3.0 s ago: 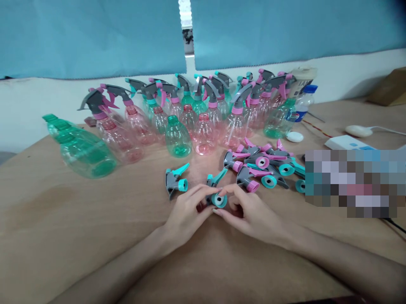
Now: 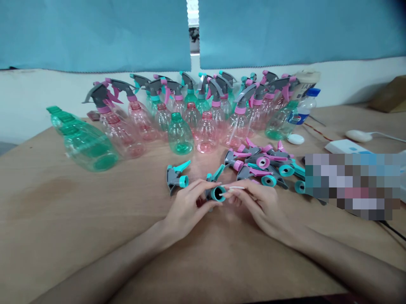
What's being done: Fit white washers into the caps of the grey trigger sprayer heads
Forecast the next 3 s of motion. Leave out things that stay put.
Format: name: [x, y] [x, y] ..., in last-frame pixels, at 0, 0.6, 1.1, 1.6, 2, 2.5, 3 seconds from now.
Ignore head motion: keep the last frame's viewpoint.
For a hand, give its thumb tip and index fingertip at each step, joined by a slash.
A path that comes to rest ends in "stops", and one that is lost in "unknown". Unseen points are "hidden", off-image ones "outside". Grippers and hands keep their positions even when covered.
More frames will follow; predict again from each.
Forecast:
right hand: [234, 189]/[225, 196] [226, 195]/[225, 197] [231, 190]/[225, 185] [229, 198]/[225, 195] [229, 199]/[224, 195] [227, 202]/[223, 197] [228, 203]/[222, 197]

